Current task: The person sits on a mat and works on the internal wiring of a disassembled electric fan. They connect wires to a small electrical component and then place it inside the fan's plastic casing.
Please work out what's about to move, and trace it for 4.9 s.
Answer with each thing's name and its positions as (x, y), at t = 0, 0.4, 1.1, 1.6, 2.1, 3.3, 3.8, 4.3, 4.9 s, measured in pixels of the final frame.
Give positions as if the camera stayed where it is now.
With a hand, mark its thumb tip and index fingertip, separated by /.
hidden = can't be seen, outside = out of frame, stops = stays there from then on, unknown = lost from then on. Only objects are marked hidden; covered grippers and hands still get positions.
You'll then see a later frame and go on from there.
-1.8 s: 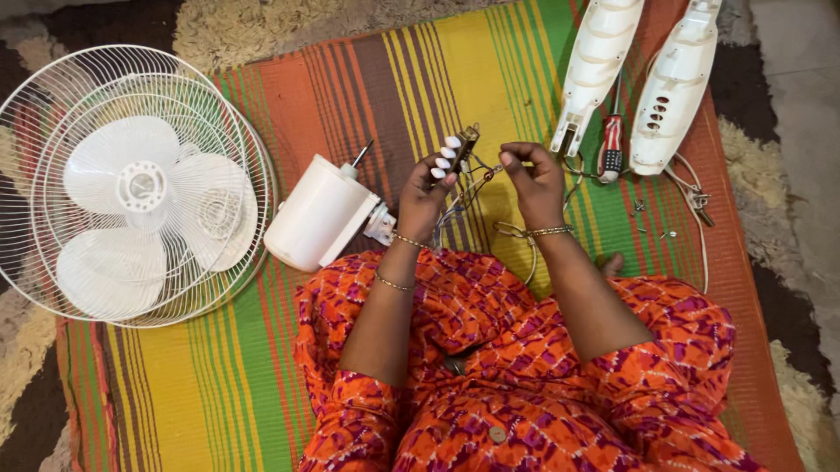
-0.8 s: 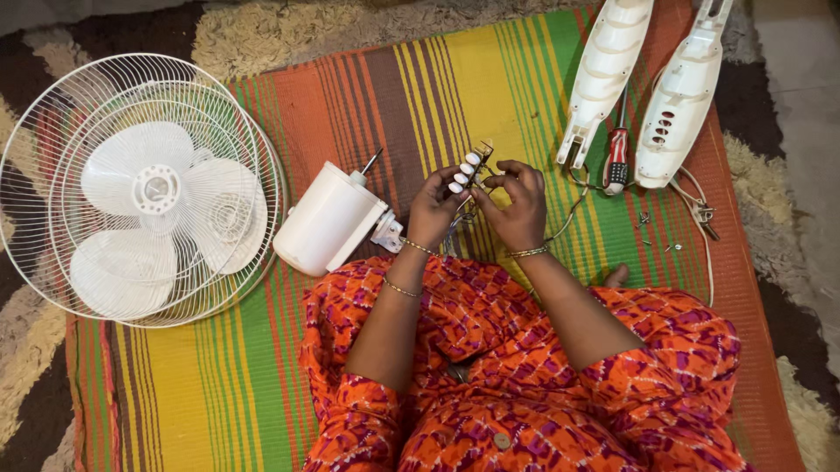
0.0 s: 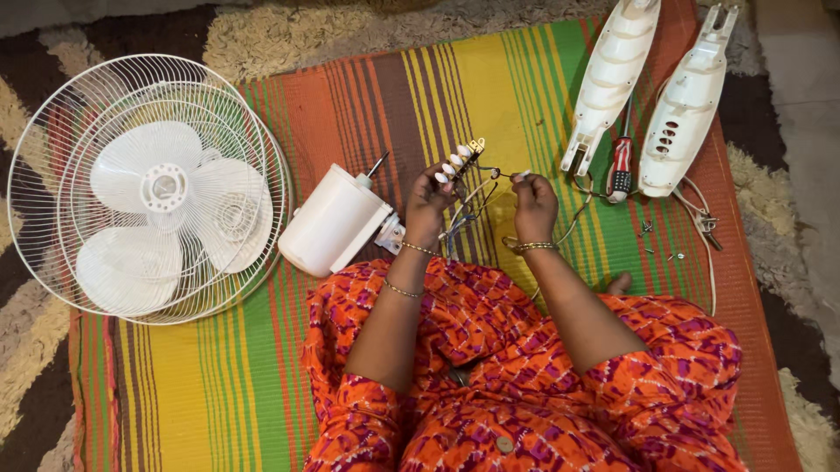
fan speed switch with four white buttons and attached wires: (458, 163) (459, 161) (462, 162) (459, 163) (467, 169) (470, 170) (457, 165) (476, 174) (489, 179)
left hand: (453, 184)/(445, 163) (452, 183)/(444, 164) (455, 184)/(448, 165) (449, 183)/(443, 165) (460, 188)/(454, 173) (457, 189)/(453, 174) (447, 181)/(440, 170) (458, 194)/(463, 178) (467, 199)/(474, 186)
right hand: (519, 177)/(516, 184) (515, 176)/(512, 183) (492, 201)/(490, 185) (480, 196)/(476, 196) (486, 193)/(482, 193) (484, 193)/(481, 194) (490, 185)/(494, 185) (498, 179)/(506, 159) (501, 181)/(505, 150)

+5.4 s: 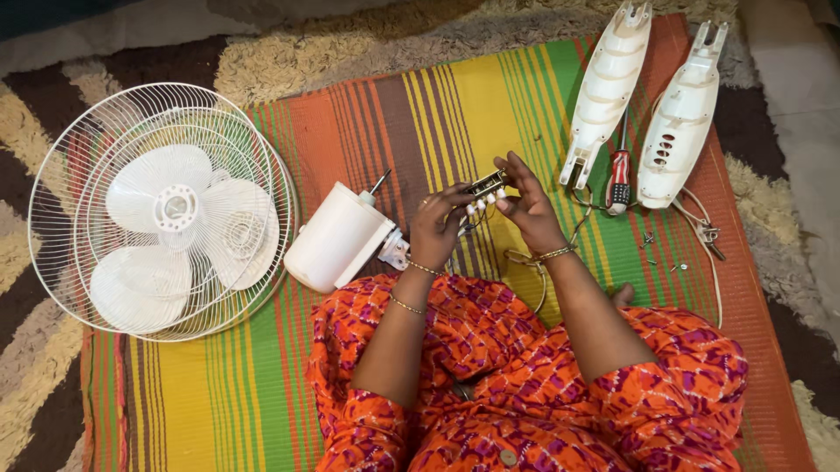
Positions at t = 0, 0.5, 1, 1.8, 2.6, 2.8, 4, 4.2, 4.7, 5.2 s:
left hand: (462, 208)/(469, 197) (463, 208)/(467, 186) (478, 216)/(456, 175) (469, 214)/(466, 188) (479, 218)/(471, 183) (479, 220)/(457, 169) (479, 214)/(465, 174) (481, 213)/(464, 173) (485, 219)/(463, 178) (482, 216)/(467, 181)
right hand: (497, 202)/(509, 155) (498, 208)/(504, 172) (502, 204)/(509, 176) (488, 212)/(497, 179) (486, 214)/(501, 169) (490, 210)/(505, 167) (497, 205)/(509, 169) stops

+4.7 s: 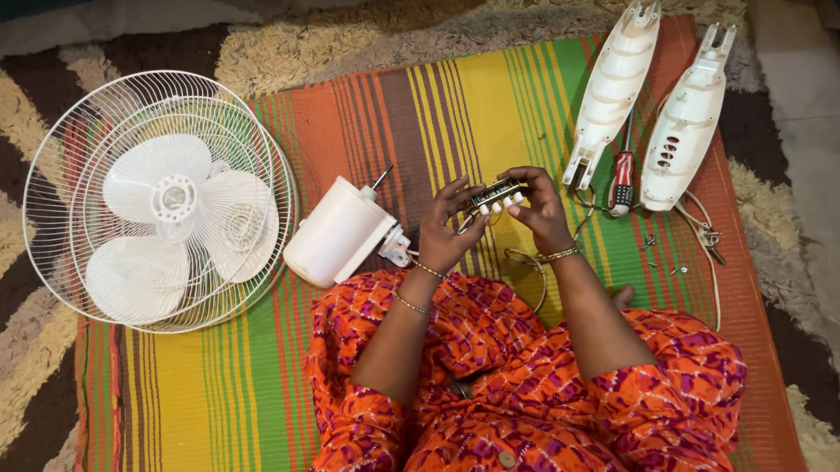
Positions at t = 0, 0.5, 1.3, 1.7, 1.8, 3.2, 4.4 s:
left hand: (489, 218)/(467, 177) (485, 215)/(471, 180) (483, 213)/(470, 182) (479, 210)/(467, 182) (477, 209)/(470, 185) (484, 209)/(470, 177) (473, 206)/(466, 180)
right hand: (511, 209)/(513, 175) (505, 206)/(511, 175) (510, 201)/(511, 176) (506, 201)/(508, 177) (508, 202)/(510, 177) (507, 203)/(512, 173) (493, 212)/(503, 163)

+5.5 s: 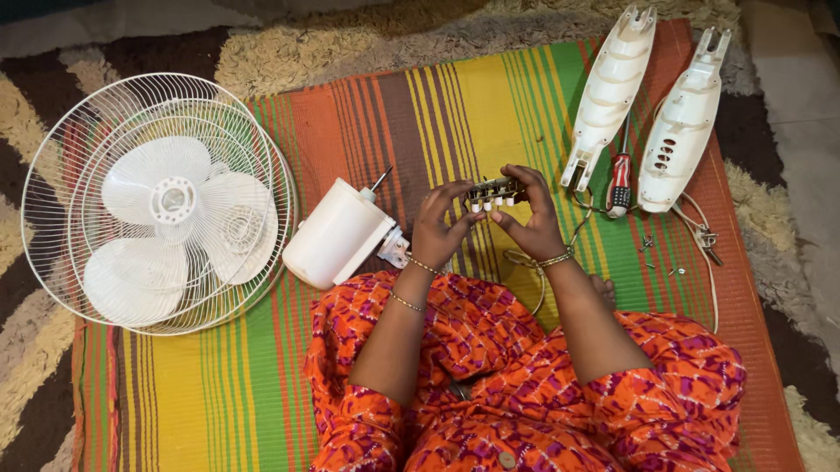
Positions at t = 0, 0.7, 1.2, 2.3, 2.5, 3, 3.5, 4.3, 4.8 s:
right hand: (491, 212)/(507, 169) (495, 214)/(506, 170) (490, 212)/(507, 171) (492, 208)/(503, 177) (487, 210)/(498, 180) (489, 209)/(500, 174) (492, 211)/(498, 175) (484, 213)/(494, 177) (486, 209)/(493, 180)

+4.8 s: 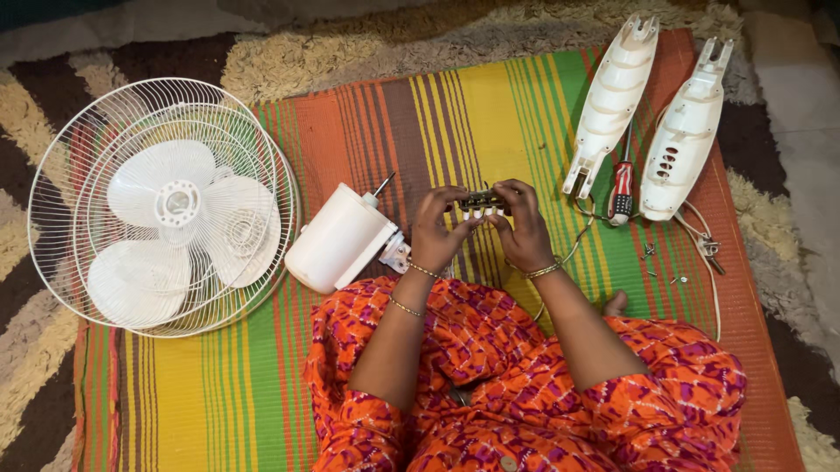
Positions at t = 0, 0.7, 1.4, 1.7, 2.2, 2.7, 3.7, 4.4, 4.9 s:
fan speed switch with four white buttons and attached wires: (482, 205) (482, 205) (478, 203) (475, 212) (477, 206) (479, 203) (492, 203) (475, 187) (469, 184)
left hand: (479, 218)/(465, 195) (485, 219)/(464, 192) (473, 210)/(458, 185) (458, 202)/(450, 183) (462, 211)/(459, 186) (467, 209)/(457, 184) (462, 209)/(447, 186) (454, 205)/(448, 195) (445, 202)/(438, 196)
right hand: (488, 214)/(496, 185) (490, 211)/(498, 184) (498, 210)/(496, 190) (496, 214)/(489, 198) (499, 211)/(494, 196) (507, 205)/(505, 188) (525, 207)/(522, 206) (503, 203)/(505, 183) (487, 210)/(500, 208)

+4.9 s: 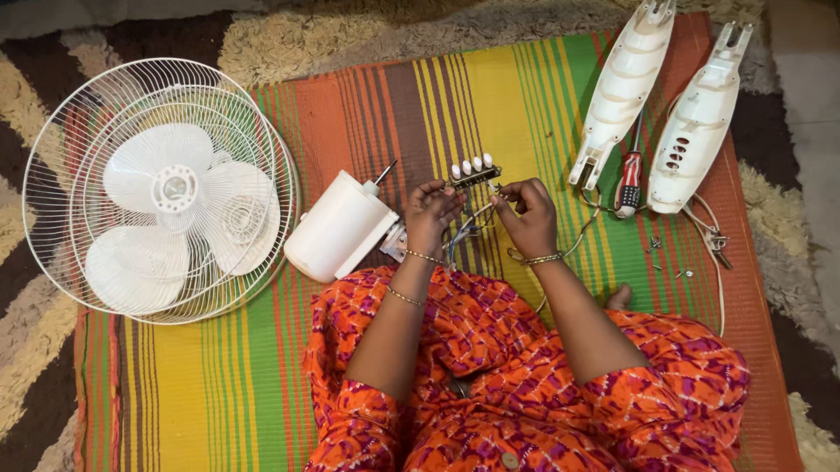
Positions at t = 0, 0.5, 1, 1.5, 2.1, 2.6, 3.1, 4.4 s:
right hand: (491, 199)/(505, 197) (488, 204)/(497, 208) (491, 202)/(497, 205) (480, 212)/(486, 209) (469, 226)/(474, 209) (508, 193)/(508, 187) (488, 209)/(496, 199) (482, 211)/(486, 211)

